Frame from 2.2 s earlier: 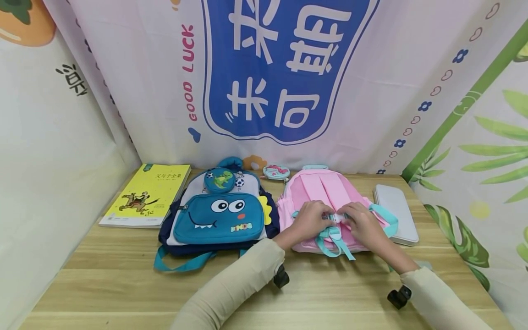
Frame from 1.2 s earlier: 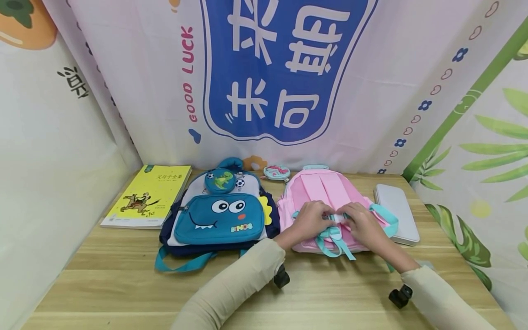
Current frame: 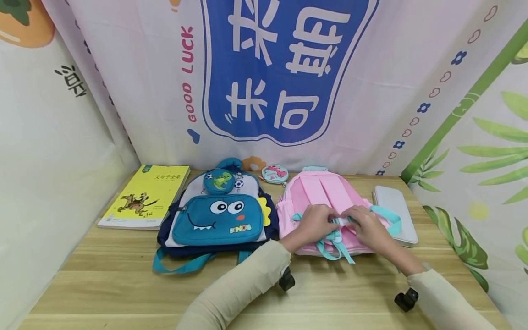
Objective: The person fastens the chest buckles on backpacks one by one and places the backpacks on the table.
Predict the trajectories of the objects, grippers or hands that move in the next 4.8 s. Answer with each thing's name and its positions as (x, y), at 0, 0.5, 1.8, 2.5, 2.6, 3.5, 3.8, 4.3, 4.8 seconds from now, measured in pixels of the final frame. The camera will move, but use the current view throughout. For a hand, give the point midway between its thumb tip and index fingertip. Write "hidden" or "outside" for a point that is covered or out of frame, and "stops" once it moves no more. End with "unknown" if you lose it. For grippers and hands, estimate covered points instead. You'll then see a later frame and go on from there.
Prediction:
left hand: (333, 222) (333, 222) (319, 213) (268, 202) (261, 200) (204, 211) (196, 215) (186, 218) (189, 222)
right hand: (338, 221) (338, 222) (322, 209) (284, 205) (280, 205) (257, 217) (258, 223) stops

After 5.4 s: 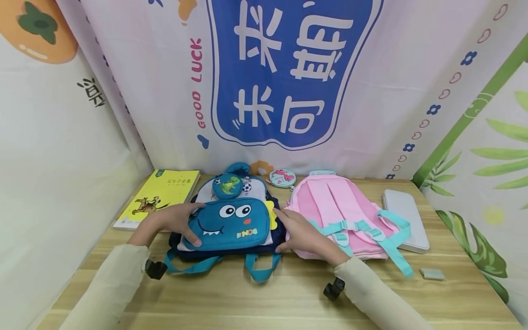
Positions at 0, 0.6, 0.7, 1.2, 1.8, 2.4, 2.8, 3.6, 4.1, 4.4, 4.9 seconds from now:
blue dinosaur backpack: (227, 215) (227, 214) (227, 214) (228, 213) (228, 211) (227, 211) (228, 211) (227, 210) (232, 209) (236, 209) (243, 208)
left hand: (198, 223) (199, 224) (199, 224) (198, 224) (198, 224) (198, 224) (198, 225) (199, 225) (204, 225) (208, 225) (215, 225)
right hand: (266, 227) (266, 226) (266, 225) (267, 220) (264, 214) (263, 213) (261, 212) (260, 206) (260, 198) (262, 194) (264, 188)

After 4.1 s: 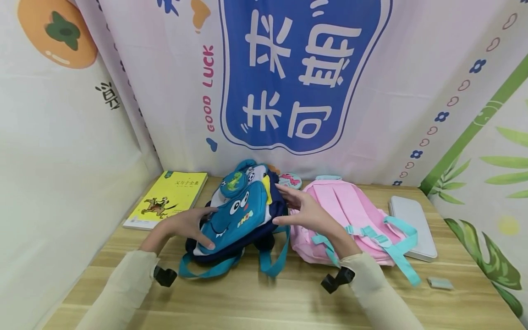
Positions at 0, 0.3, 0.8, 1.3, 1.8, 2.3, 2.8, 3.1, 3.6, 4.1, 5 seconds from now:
blue dinosaur backpack: (238, 211) (242, 211) (249, 210) (262, 208) (270, 207) (276, 205) (273, 205) (268, 205) (262, 205) (257, 203) (253, 202)
left hand: (211, 226) (215, 226) (222, 226) (236, 225) (247, 224) (258, 225) (253, 225) (245, 224) (233, 181) (233, 171) (226, 175)
right hand: (267, 200) (268, 196) (271, 191) (282, 187) (290, 186) (285, 180) (266, 179) (259, 177) (247, 174) (240, 175) (258, 178)

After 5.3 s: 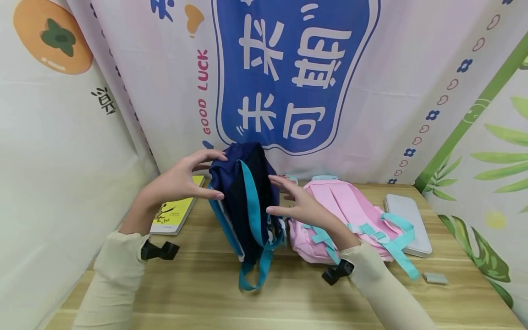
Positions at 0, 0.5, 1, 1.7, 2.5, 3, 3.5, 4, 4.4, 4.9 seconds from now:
blue dinosaur backpack: (246, 203) (240, 202) (233, 203) (223, 205) (219, 208) (219, 212) (220, 215) (223, 217) stops
left hand: (217, 177) (209, 177) (196, 182) (181, 190) (175, 196) (173, 204) (170, 214) (170, 221) (170, 226) (173, 231)
right hand: (261, 191) (264, 210) (259, 225) (253, 231) (249, 233) (247, 235) (247, 237) stops

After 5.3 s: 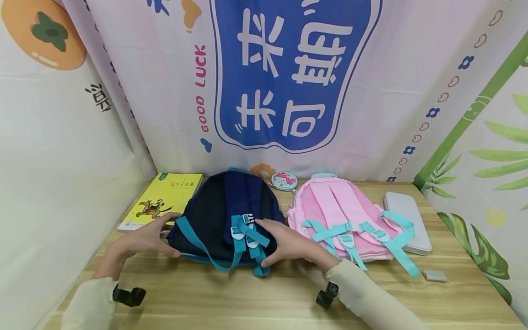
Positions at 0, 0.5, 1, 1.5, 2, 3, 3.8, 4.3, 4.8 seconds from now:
left hand: (175, 232) (178, 235) (178, 232) (183, 212) (218, 206) (246, 215) (237, 223) (231, 227) (231, 225)

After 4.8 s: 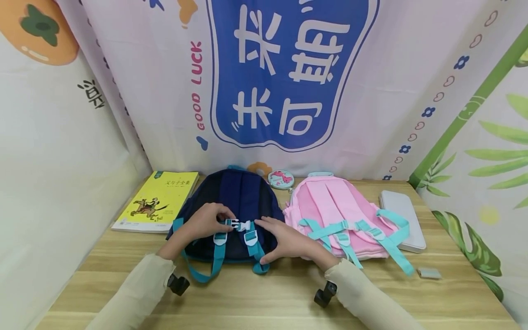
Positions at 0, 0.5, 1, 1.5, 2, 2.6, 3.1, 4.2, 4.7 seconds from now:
right hand: (249, 240) (243, 238) (239, 238) (233, 236) (230, 233) (228, 227) (228, 225) stops

